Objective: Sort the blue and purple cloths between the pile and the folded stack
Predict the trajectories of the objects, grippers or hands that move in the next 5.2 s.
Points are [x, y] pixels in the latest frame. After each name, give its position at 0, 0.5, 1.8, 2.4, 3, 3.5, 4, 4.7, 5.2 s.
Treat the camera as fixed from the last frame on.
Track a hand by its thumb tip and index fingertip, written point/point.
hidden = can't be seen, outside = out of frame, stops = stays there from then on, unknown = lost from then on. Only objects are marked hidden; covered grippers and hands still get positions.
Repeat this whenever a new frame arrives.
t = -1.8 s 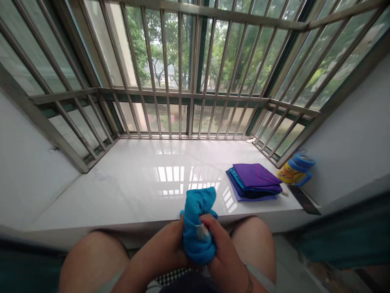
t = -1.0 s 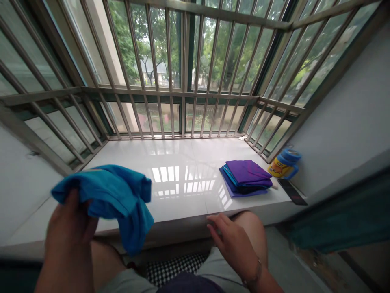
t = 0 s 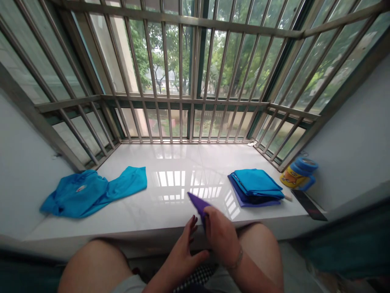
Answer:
purple shirt with magenta pattern: [200, 206] [188, 238] [186, 196] [156, 186] [121, 173] [116, 198] stops
turquoise cloth: [257, 181] [257, 181] [257, 181] [257, 181] [257, 181] [257, 181] [255, 181] [256, 179] [235, 197]
left hand: [207, 251]/[200, 222] [169, 226]/[174, 230] [167, 197]/[166, 201] unknown
right hand: [210, 215]/[203, 213] [217, 207]/[216, 212] [212, 195]/[214, 201] unknown

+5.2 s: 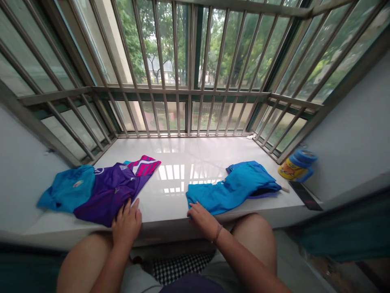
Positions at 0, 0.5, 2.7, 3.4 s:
turquoise cloth: [233, 189] [230, 191] [109, 189] [109, 189]
left hand: [137, 210]/[138, 199] [137, 211]/[138, 199] [141, 192]/[141, 185] [174, 205]/[175, 207]
right hand: [192, 217]/[188, 216] [225, 185]/[223, 186] unknown

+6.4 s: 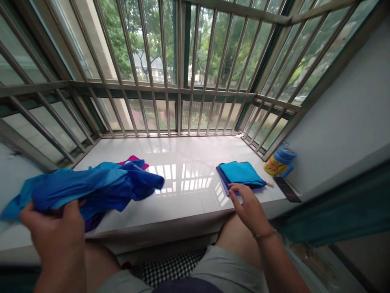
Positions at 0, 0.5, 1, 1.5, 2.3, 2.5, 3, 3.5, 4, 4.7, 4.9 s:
blue shirt with white logo: [115, 199] [92, 188] stops
right hand: [230, 193]/[230, 194] [209, 191]/[209, 189] [213, 190]/[212, 184] stops

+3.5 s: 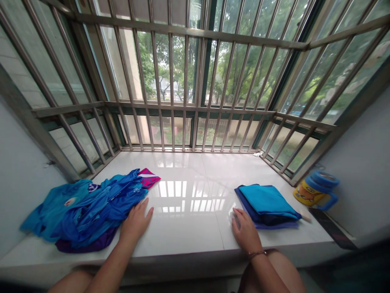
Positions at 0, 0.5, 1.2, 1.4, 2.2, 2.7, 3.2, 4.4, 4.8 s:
right hand: [234, 219]/[232, 209] [234, 218]/[232, 209] [234, 218]/[232, 209] [234, 218]/[232, 209] [234, 219]/[232, 209] [234, 219]/[232, 209] [234, 219]/[232, 209] [235, 219]/[232, 209] [263, 207]/[264, 208]

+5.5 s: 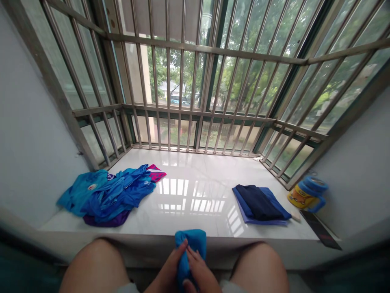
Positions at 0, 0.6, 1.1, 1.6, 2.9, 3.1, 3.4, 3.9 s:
turquoise cloth: [191, 248] [191, 266] [194, 266] [200, 271] [190, 240] [189, 236] [128, 175] [138, 185]
left hand: [186, 242]/[192, 250] [185, 261]/[194, 253] [186, 258]/[187, 250] [196, 274]/[192, 268] unknown
right hand: [189, 279]/[185, 255] [199, 270]/[193, 252] [205, 271]/[201, 253] [215, 268]/[209, 259] unknown

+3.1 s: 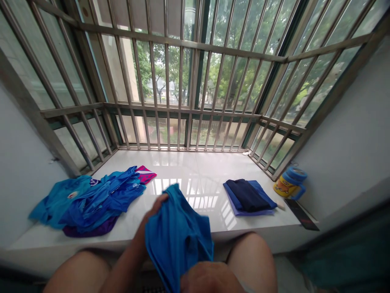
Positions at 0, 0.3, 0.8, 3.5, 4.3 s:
turquoise cloth: [178, 236] [113, 178] [126, 188] stops
dark navy cloth: [248, 195] [248, 195] [243, 192] [84, 206] [84, 206]
dark royal blue cloth: [264, 195] [264, 195] [264, 195] hidden [218, 203]
left hand: [167, 221]/[163, 202] [117, 198]/[102, 185] [152, 227]/[149, 214] [148, 259]/[143, 233] [174, 242]/[174, 245]
right hand: outside/[187, 280] [212, 250]/[206, 247] [246, 204]/[250, 198] unknown

